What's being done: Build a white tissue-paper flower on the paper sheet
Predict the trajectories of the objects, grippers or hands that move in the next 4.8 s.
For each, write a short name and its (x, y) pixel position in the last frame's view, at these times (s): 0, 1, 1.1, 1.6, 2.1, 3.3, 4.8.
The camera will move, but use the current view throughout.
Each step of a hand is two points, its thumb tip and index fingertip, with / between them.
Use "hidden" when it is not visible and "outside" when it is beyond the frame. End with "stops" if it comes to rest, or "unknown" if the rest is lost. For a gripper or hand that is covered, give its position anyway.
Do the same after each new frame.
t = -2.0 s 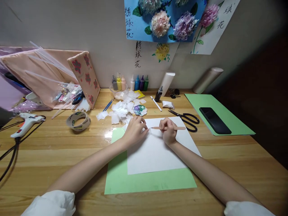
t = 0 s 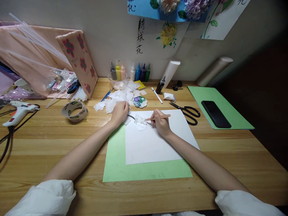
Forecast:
wooden craft stick: (158, 118) (152, 130) (152, 130) (156, 117) (158, 114) (163, 116) (156, 117)
left hand: (128, 103)/(129, 110) (128, 103)/(129, 110) (128, 103)/(128, 110) (128, 103)/(128, 110) (128, 103)/(128, 110) (134, 111)/(132, 113) (135, 108)/(135, 114)
right hand: (155, 111)/(153, 120) (144, 126)/(149, 131) (145, 125)/(149, 130) (153, 110)/(151, 119) (154, 107)/(152, 117) (165, 107)/(158, 117) (152, 112)/(150, 121)

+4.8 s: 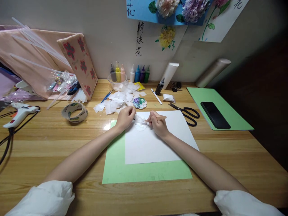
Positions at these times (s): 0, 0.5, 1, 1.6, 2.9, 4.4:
wooden craft stick: (156, 119) (154, 121) (159, 122) (161, 124) (157, 127) (156, 118)
white tissue-paper square: (127, 122) (127, 122) (127, 122) (127, 118) (144, 122) hidden
left hand: (134, 110)/(135, 115) (133, 109)/(134, 115) (127, 108)/(128, 112) (125, 118)/(124, 118) (141, 121)/(142, 122) (133, 110)/(133, 117)
right hand: (151, 113)/(149, 122) (150, 115)/(149, 123) (157, 114)/(153, 123) (159, 116)/(154, 125) (154, 122)/(151, 129) (152, 111)/(149, 120)

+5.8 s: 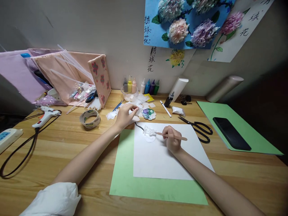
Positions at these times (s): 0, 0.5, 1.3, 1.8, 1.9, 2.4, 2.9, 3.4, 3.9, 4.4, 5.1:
wooden craft stick: (171, 136) (165, 137) (159, 141) (161, 138) (162, 139) (166, 136) (165, 134) (180, 124) (173, 133) (168, 144) (161, 143)
white paper sheet: (169, 151) (169, 151) (169, 151) (169, 151) (169, 151) (169, 151) (169, 151) (173, 145) (171, 153) stops
white tissue-paper square: (136, 118) (152, 142) (140, 139) (149, 135) (149, 136) (148, 132) (150, 129) (149, 137) (147, 137) (141, 145) (144, 139)
left hand: (139, 109)/(139, 110) (149, 139)/(149, 139) (139, 137)/(138, 135) (147, 133)/(147, 134) (146, 132)/(147, 133) (147, 129)/(146, 129) (147, 128)/(146, 126) (146, 136)/(145, 135) (144, 134)/(143, 134) (140, 142)/(140, 141) (144, 136)/(142, 136)
right hand: (169, 129)/(164, 137) (161, 131)/(159, 140) (153, 138)/(154, 142) (154, 135)/(155, 139) (156, 135)/(155, 140) (159, 134)/(155, 131) (156, 130)/(159, 131) (178, 118)/(174, 119) (170, 128)/(164, 128) (166, 140)/(159, 146) (155, 140)/(153, 141)

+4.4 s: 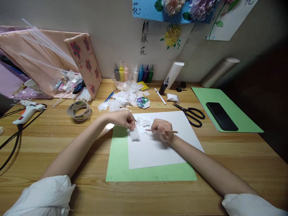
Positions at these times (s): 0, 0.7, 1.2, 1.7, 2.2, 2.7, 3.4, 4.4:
wooden craft stick: (162, 131) (155, 130) (154, 134) (151, 128) (152, 128) (152, 125) (160, 116) (159, 126)
white tissue-paper square: (134, 134) (138, 128) (142, 123) (141, 122) hidden hidden hidden hidden
left hand: (133, 131)/(133, 130) (137, 125)/(136, 125) (137, 122)/(137, 123) (138, 121)/(137, 122) (139, 114)/(136, 120) (139, 114)/(136, 120) (137, 111)/(133, 117) (141, 128)/(138, 130)
right hand: (159, 127)/(153, 133) (148, 128)/(146, 129) (148, 133)/(145, 134) (145, 126)/(145, 130) (147, 126)/(146, 130) (149, 122)/(147, 128) (153, 119)/(157, 119) (157, 118)/(152, 127)

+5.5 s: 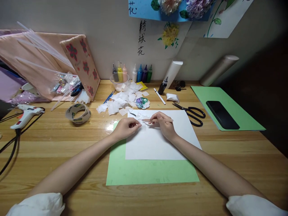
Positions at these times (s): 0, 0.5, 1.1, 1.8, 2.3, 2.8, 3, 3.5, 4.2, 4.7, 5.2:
wooden craft stick: (158, 121) (156, 120) (156, 120) (157, 132) (153, 131) (155, 129) (154, 130) (153, 130) (158, 126) (157, 125) (154, 124)
left hand: (140, 125)/(140, 127) (142, 127)/(140, 130) (139, 123)/(141, 122) (137, 120)/(140, 118) (138, 120)/(140, 118) (137, 120)/(137, 120) (138, 119)/(137, 120) (138, 119)/(138, 120) (137, 125)/(139, 120) (137, 119)/(137, 120) (137, 119)/(137, 119)
right hand: (157, 114)/(151, 120) (155, 113)/(150, 120) (155, 114)/(149, 119) (156, 131)/(149, 131) (148, 129)/(146, 130) (150, 126)/(147, 128) (149, 126)/(146, 128) (147, 126)/(146, 129) (158, 121)/(151, 127) (157, 121)/(150, 126) (150, 120)/(148, 125)

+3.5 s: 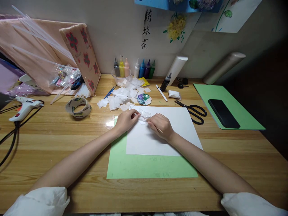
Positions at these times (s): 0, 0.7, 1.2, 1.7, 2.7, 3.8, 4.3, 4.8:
wooden craft stick: (154, 126) (160, 122) (159, 121) (156, 120) (155, 121) (164, 117) (164, 114) (162, 115)
left hand: (139, 115)/(139, 116) (138, 120)/(140, 116) (138, 115)/(138, 116) (138, 115)/(139, 115) (138, 116)/(138, 116) (128, 110)/(127, 106) (130, 109)/(129, 110) (132, 110)/(130, 111)
right hand: (148, 122)/(147, 125) (160, 118)/(152, 123) (159, 117)/(151, 122) (152, 116)/(149, 121) (153, 119)/(149, 123) (167, 110)/(157, 117) (168, 104)/(159, 113) (168, 105)/(157, 115)

